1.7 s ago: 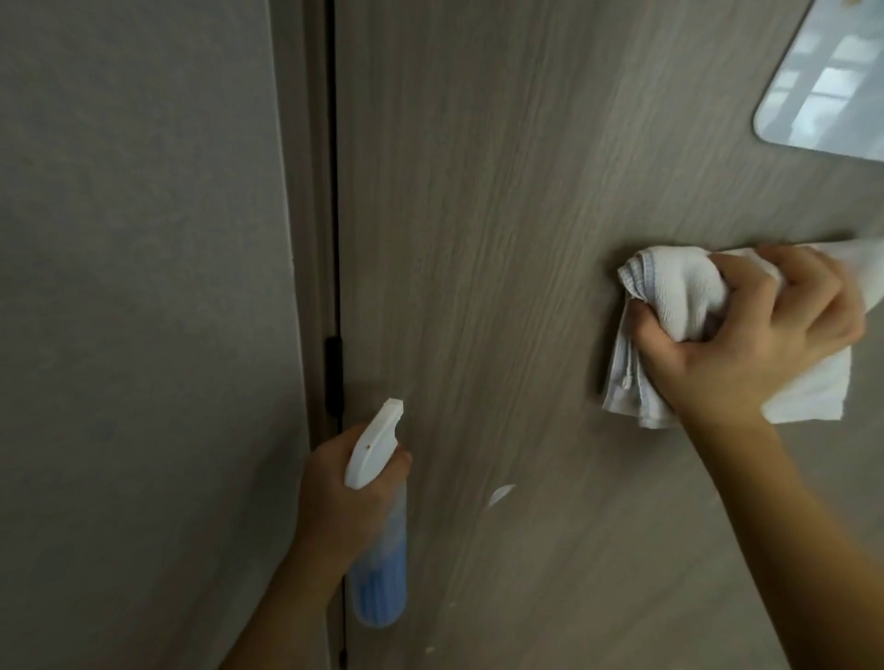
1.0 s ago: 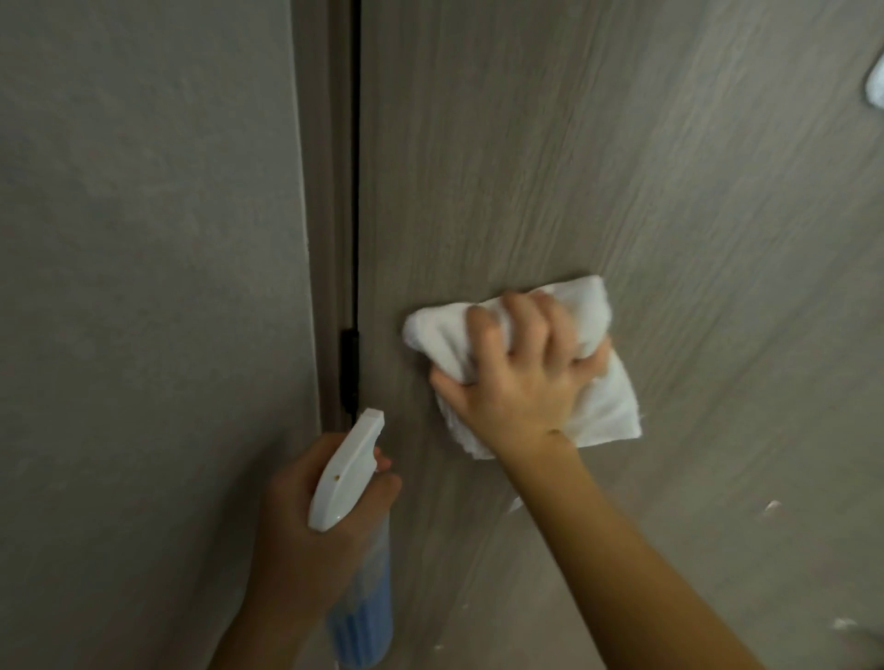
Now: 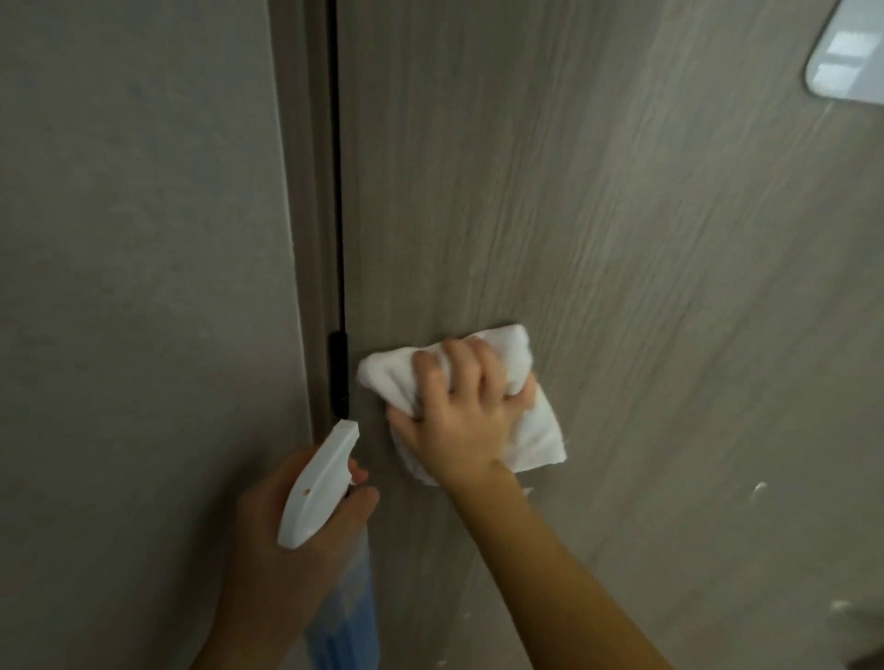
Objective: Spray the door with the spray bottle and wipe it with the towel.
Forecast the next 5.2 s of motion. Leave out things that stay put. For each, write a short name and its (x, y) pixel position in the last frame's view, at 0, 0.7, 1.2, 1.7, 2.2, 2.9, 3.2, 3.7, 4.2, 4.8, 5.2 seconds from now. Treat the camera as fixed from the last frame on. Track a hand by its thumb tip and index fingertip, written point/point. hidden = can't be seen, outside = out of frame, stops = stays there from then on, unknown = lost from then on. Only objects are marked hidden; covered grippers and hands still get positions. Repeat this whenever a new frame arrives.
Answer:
spray bottle with blue liquid: (337, 573) (392, 575) (407, 594) (396, 622) (433, 627) (467, 610) (464, 604) (422, 659) outside outside (394, 666)
folded white towel: (467, 402) (543, 399) (544, 400) (609, 453) (627, 490) (628, 546) (629, 545) (561, 500) (593, 519) (497, 504) (610, 525)
left hand: (377, 502)/(366, 485) (441, 513)/(423, 478) (445, 539)/(435, 514) (444, 568)/(425, 558) (489, 578)/(474, 564) (513, 568)/(497, 557) (499, 548)/(490, 553) (463, 599)/(448, 597) (452, 626)/(442, 606) (426, 615)/(404, 614) (427, 598)/(416, 610)
right hand: (396, 381)/(430, 353) (474, 365)/(512, 341) (476, 385)/(516, 341) (542, 421)/(600, 393) (561, 460)/(616, 434) (575, 511)/(625, 493) (576, 510)/(625, 494) (505, 471)/(552, 455) (548, 490)/(601, 476) (444, 484)/(486, 468) (571, 488)/(626, 482)

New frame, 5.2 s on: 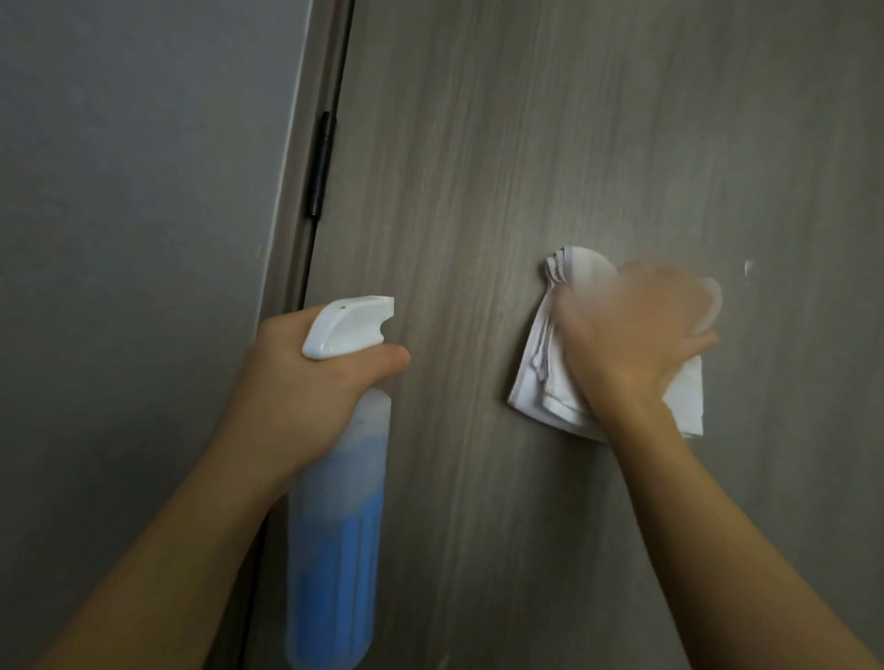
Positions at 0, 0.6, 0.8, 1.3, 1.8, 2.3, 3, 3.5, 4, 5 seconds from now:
spray bottle with blue liquid: (338, 483) (343, 442) (407, 434) (469, 422) (603, 422) (711, 402) (636, 435) (511, 423) (507, 438) (567, 468)
folded white towel: (617, 347) (476, 297) (565, 317) (573, 365) (755, 415) (792, 437) (781, 403) (609, 288) (833, 308) (789, 332)
left hand: (402, 347)/(389, 334) (417, 303)/(417, 282) (497, 296)/(474, 275) (559, 297)/(537, 273) (690, 300)/(665, 293) (799, 300)/(772, 306) (719, 301)/(693, 317) (602, 272)/(557, 289) (588, 310)/(542, 310) (633, 347)/(596, 346)
right hand: (565, 286)/(619, 285) (419, 256)/(464, 240) (507, 267)/(555, 262) (507, 314)/(551, 303) (701, 357)/(742, 352) (729, 374)/(770, 373) (746, 333)/(785, 341) (552, 239)/(591, 224) (816, 229)/(868, 244) (732, 265)/(786, 264)

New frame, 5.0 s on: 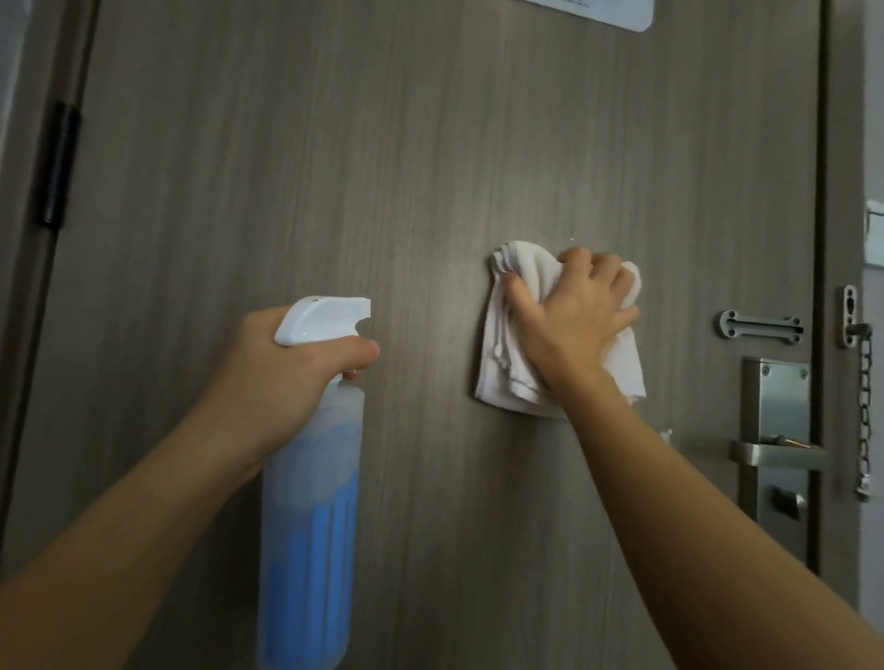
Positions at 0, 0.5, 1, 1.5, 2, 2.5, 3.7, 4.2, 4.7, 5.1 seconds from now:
spray bottle with blue liquid: (312, 486) (407, 464) (423, 441) (491, 422) (572, 507) (595, 536) (668, 584) (620, 593) (602, 617) (555, 604)
folded white towel: (561, 330) (573, 330) (599, 323) (666, 328) (654, 320) (688, 321) (672, 328) (654, 418) (652, 522) (648, 451)
left hand: (375, 353)/(357, 354) (464, 338)/(446, 342) (473, 329)/(456, 337) (534, 342)/(503, 346) (612, 407)/(600, 401) (638, 437)/(623, 433) (702, 497)/(671, 503) (652, 511)/(629, 472) (637, 530)/(605, 493) (582, 498)/(565, 476)
right hand: (510, 272)/(556, 270) (528, 276)/(568, 271) (551, 272)/(594, 265) (631, 275)/(662, 272) (609, 263)/(646, 258) (650, 272)/(681, 263) (624, 282)/(656, 267) (609, 368)/(644, 358) (600, 464)/(633, 456) (600, 404)/(629, 389)

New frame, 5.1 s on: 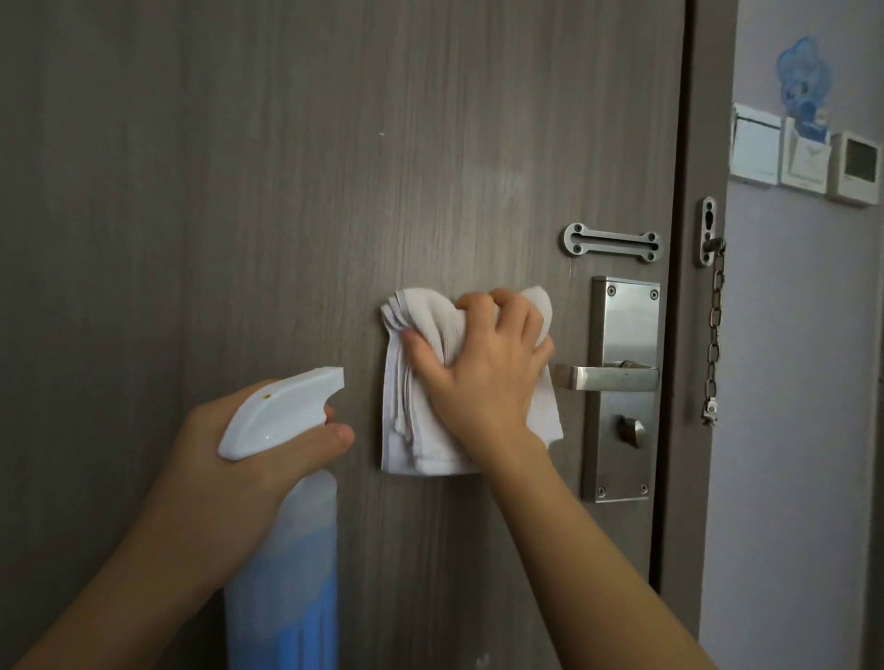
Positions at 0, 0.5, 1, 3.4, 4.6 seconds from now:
spray bottle with blue liquid: (283, 557) (306, 575) (307, 569) (381, 528) (325, 547)
folded white towel: (470, 381) (474, 490) (482, 496) (519, 361) (516, 444)
left hand: (346, 432)/(333, 408) (380, 461)/(364, 426) (385, 456)/(358, 418) (426, 428)/(435, 427) (396, 453)/(370, 420)
right hand: (411, 329)/(457, 314) (407, 443)/(451, 389) (423, 459)/(476, 403) (480, 327)/(534, 278) (477, 413)/(522, 372)

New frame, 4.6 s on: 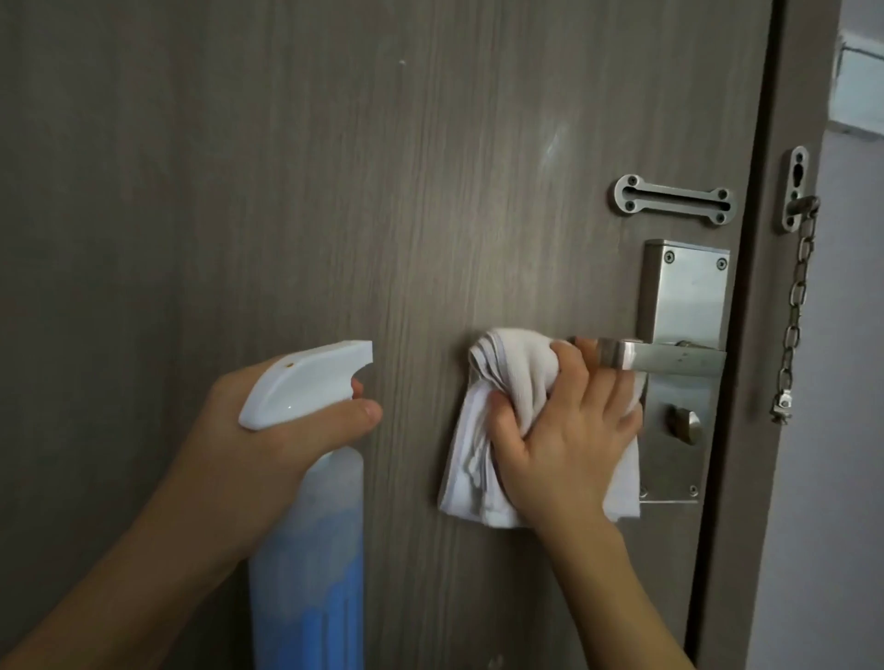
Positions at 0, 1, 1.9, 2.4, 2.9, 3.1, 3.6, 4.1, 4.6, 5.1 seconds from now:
spray bottle with blue liquid: (308, 536) (101, 584) outside outside outside outside outside outside outside outside
folded white towel: (544, 430) (380, 408) (161, 395) (277, 386) outside outside (161, 358) outside outside outside
left hand: (398, 431)/(371, 390) (239, 440)/(202, 411) outside outside outside outside outside outside outside outside
right hand: (501, 392)/(555, 349) (320, 378)/(376, 329) (49, 361)/(137, 313) (218, 340)/(285, 308) outside outside (81, 309)/(161, 280) outside outside outside

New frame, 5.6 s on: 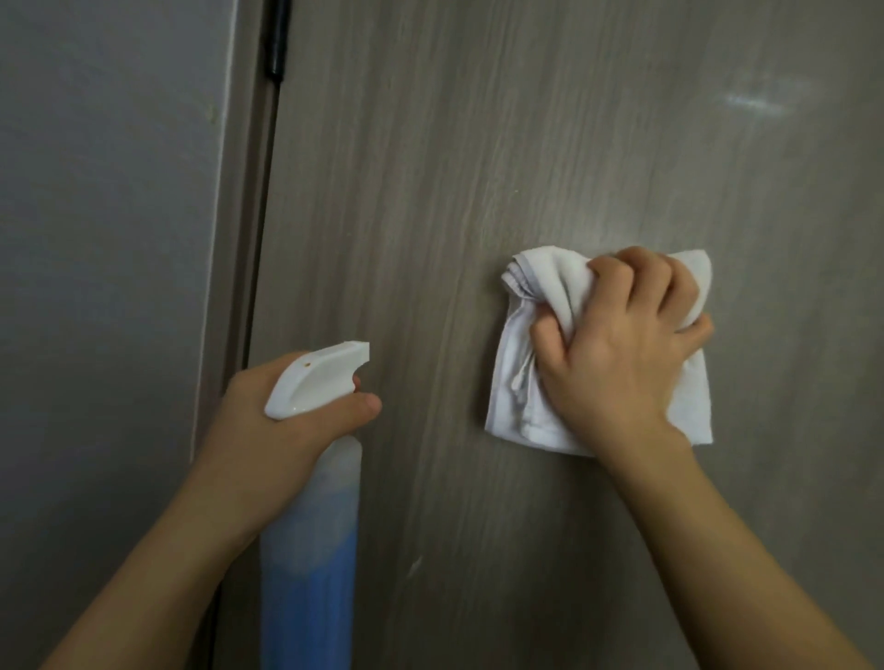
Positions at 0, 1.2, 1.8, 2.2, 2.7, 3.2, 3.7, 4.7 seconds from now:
spray bottle with blue liquid: (311, 519) outside (203, 663) (342, 652) outside outside outside outside
folded white towel: (604, 351) (495, 462) (343, 437) (501, 469) (710, 521) outside (677, 506) outside
left hand: (380, 408)/(372, 377) (378, 558)/(363, 541) (289, 560)/(275, 526) (415, 571)/(393, 526) (581, 589)/(571, 544) (761, 630)/(745, 600) (642, 577)/(604, 524) (814, 630)/(766, 580)
right hand: (550, 310)/(599, 283) (432, 434)/(471, 403) (288, 427)/(313, 385) (449, 436)/(480, 406) (648, 479)/(692, 447) (836, 520)/outside (621, 471)/(666, 439) outside

